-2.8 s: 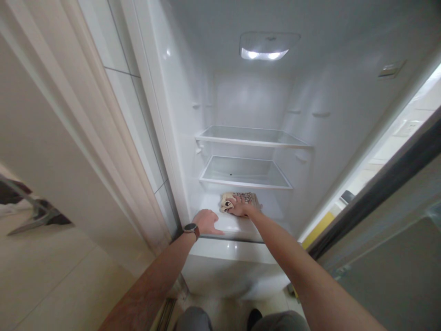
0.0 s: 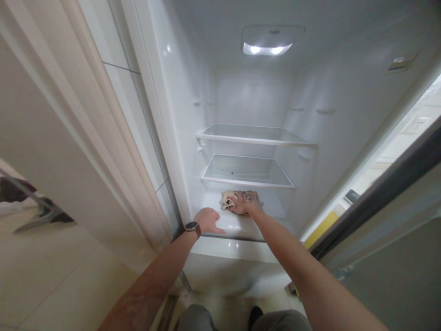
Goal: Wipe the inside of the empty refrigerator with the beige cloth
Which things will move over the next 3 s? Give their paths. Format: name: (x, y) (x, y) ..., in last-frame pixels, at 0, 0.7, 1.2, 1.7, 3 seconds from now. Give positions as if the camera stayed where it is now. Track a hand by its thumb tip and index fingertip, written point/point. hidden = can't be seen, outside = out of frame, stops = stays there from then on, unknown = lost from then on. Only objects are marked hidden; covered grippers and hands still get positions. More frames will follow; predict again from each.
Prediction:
beige patterned cloth: (240, 200) (241, 200) (240, 199) (240, 199) (221, 185)
right hand: (228, 208)/(229, 198) (227, 209)/(228, 198) (227, 208)/(229, 197) (227, 207)/(229, 197) (213, 190)/(216, 185)

